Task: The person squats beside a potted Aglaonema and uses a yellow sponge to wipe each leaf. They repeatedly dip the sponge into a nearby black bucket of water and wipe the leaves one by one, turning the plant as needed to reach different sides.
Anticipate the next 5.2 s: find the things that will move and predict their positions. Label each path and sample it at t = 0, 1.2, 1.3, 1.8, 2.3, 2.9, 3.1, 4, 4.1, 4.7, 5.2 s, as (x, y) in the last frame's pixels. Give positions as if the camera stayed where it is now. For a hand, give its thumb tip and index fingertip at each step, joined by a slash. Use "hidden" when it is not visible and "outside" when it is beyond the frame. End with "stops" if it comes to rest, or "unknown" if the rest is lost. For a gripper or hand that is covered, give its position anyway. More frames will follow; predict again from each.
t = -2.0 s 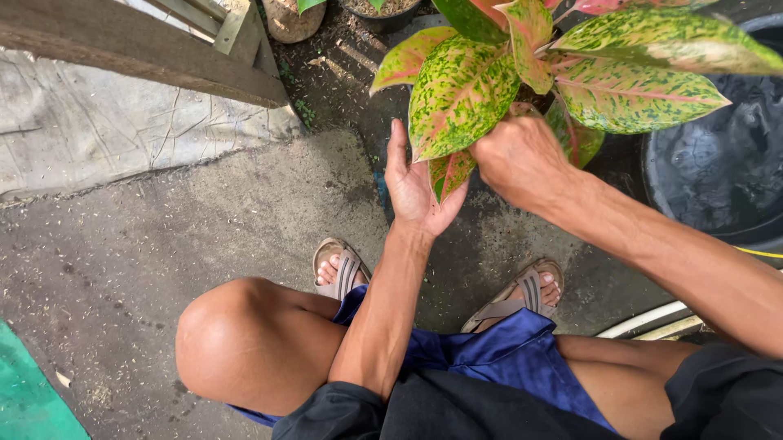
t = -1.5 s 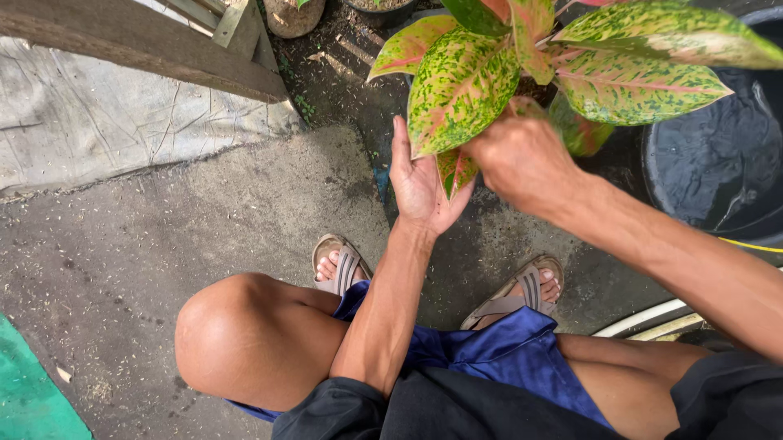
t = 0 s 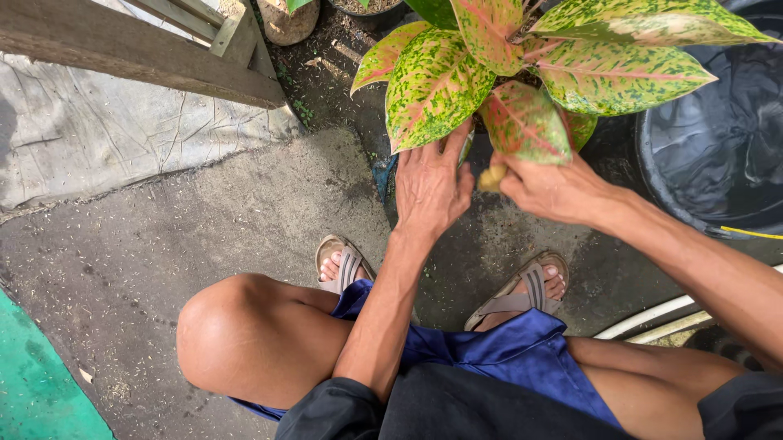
yellow sponge: (492, 177) hidden hidden (437, 159) (427, 201) (494, 239) (484, 202) (432, 199) (436, 218) (576, 172) (543, 142)
left hand: (466, 171)/(463, 112) (428, 136)/(440, 123) (426, 139)/(437, 125) (413, 130)/(441, 109) (433, 136)/(447, 129) (435, 174)/(460, 129) (449, 161)/(457, 135) (434, 147)/(447, 146) (430, 143)/(439, 139) (483, 173)/(478, 150) (472, 129)/(497, 114)
right hand: (505, 179)/(503, 167) (477, 121)/(473, 132) (477, 126)/(470, 129) (462, 174)/(443, 151) (451, 215)/(432, 194) (508, 232)/(497, 230) (501, 200)/(488, 187) (454, 217)/(441, 197) (460, 231)/(447, 210) (596, 172)/(587, 155) (574, 152)/(558, 123)

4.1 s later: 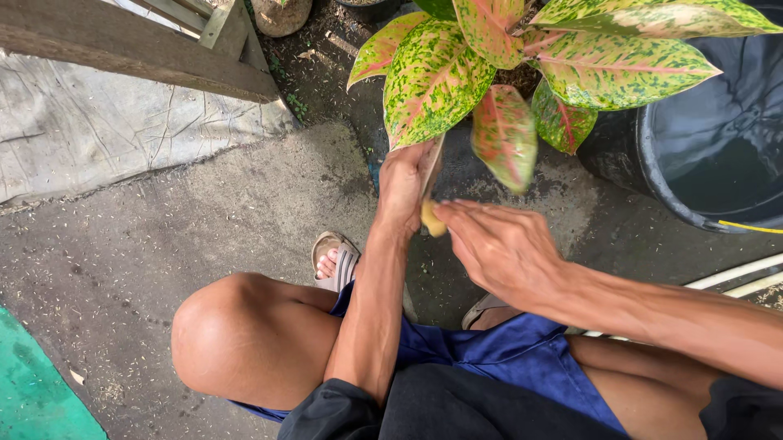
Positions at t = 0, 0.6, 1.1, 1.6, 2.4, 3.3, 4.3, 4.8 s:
yellow sponge: (432, 218) (575, 171) (542, 140) (499, 166) (460, 154) (459, 199) (691, 158) (497, 174)
left hand: (426, 139)/(434, 135) (479, 171)/(475, 147) (469, 126)/(494, 110) (471, 128)/(488, 129) (450, 144)/(478, 134) (441, 139)/(476, 127) (465, 132)/(484, 103) (461, 131)/(487, 107)
right hand: (456, 230)/(444, 209) (595, 171)/(586, 153) (573, 151)/(557, 121) (524, 167)/(500, 151) (497, 158)/(476, 147) (506, 185)/(473, 177) (693, 157)/(669, 152) (514, 179)/(490, 153)

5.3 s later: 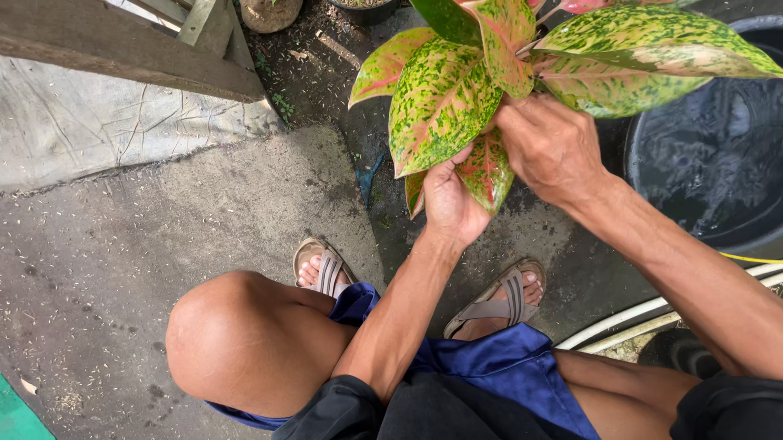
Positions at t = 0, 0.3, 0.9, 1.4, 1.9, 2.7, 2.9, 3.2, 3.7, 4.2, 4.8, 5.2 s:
yellow sponge: hidden hidden hidden hidden hidden (462, 175) (459, 200) (461, 225) (574, 244) (539, 189) (464, 128) hidden
left hand: (463, 148)/(479, 130) (450, 150)/(470, 129) (445, 148)/(463, 127) (449, 146)/(465, 126) (437, 146)/(462, 128) (411, 141)/(459, 118) (408, 141)/(445, 116) (442, 138)/(454, 116) (488, 179)/(512, 135) (494, 169)/(493, 114) (416, 111)/(435, 102) (431, 123)/(446, 110)
right hand: (504, 125)/(504, 128) (507, 113)/(504, 114) (508, 103)/(509, 101) (496, 119)/(498, 125) (491, 129)/(475, 137) (489, 180)/(463, 165) (490, 212)/(462, 193) (492, 241)/(462, 220) (592, 245)/(574, 235) (546, 184)/(538, 171) (490, 127)/(473, 125) (484, 113)/(487, 113)

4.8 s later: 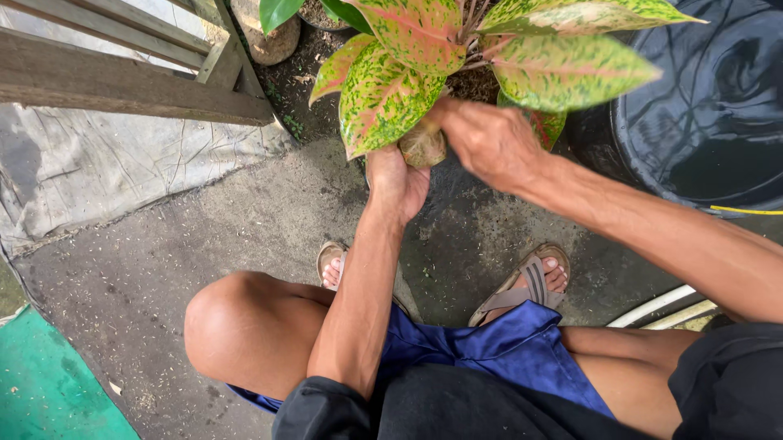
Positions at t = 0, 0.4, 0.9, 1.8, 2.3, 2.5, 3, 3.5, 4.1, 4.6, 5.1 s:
yellow sponge: (428, 123) hidden hidden (458, 116) (452, 148) (447, 158) (451, 149) (453, 108) (427, 148) (404, 183) (452, 106)
left hand: (388, 114)/(408, 103) (407, 123)/(422, 110) (399, 126)/(421, 106) (372, 115)/(412, 96) (415, 138)/(439, 120) (413, 137)/(437, 120) (400, 131)/(431, 115) (403, 132)/(431, 113) (413, 145)/(437, 121) (396, 141)/(425, 122) (377, 125)/(414, 103)
right hand: (453, 118)/(437, 119) (448, 106)/(453, 106) (452, 126)/(447, 132) (472, 117)/(468, 116) (469, 149)/(443, 133) (462, 158)/(432, 141) (465, 149)/(440, 135) (464, 107)/(457, 104) (461, 108)/(459, 113) (430, 187)/(414, 175) (468, 108)/(461, 96)

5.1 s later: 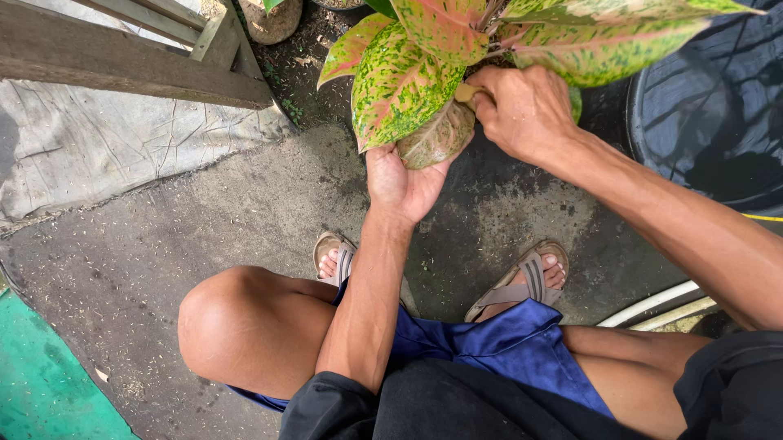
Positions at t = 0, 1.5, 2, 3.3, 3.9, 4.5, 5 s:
yellow sponge: (465, 93) (737, 113) (752, 100) outside (533, 86) (475, 67) (459, 73)
left hand: (387, 110)/(427, 87) (450, 161)/(464, 132) (489, 159)/(490, 136) (568, 58)/(562, 63) (504, 100)/(484, 71) (498, 127)/(496, 101) (449, 110)/(478, 93)
right hand: (483, 95)/(475, 83) (725, 104)/(701, 77) (742, 90)/(738, 75) outside/(745, 67) (522, 98)/(502, 69) (498, 63)/(486, 60) (489, 80)/(474, 70)

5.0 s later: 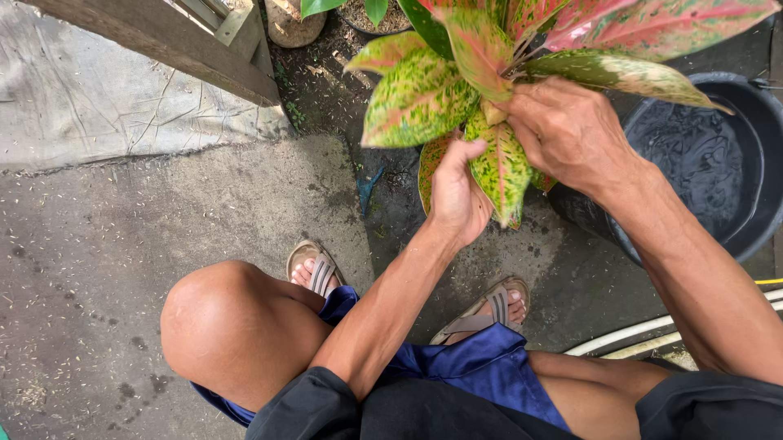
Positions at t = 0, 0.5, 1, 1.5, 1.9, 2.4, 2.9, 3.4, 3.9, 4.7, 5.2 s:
yellow sponge: (494, 111) (466, 141) (470, 191) (557, 146) (534, 98) (534, 98) (496, 147) (509, 154) (519, 219) (656, 156) (650, 142)
left hand: (477, 141)/(502, 131) (435, 116)/(496, 103) (434, 113)/(496, 101) (487, 134)/(484, 116) (508, 147)/(490, 122) (488, 136)/(504, 128) (480, 124)/(511, 125) (484, 120)/(519, 131) (495, 131)/(514, 118) (496, 111)/(522, 74) (393, 149)/(399, 153)
right hand: (518, 122)/(508, 111) (500, 142)/(476, 125) (506, 215)/(478, 191) (577, 143)/(574, 123) (544, 119)/(541, 101) (542, 113)/(535, 89) (520, 161)/(503, 139) (532, 168)/(517, 144) (542, 234)/(521, 211) (684, 152)/(660, 125) (666, 129)/(644, 122)

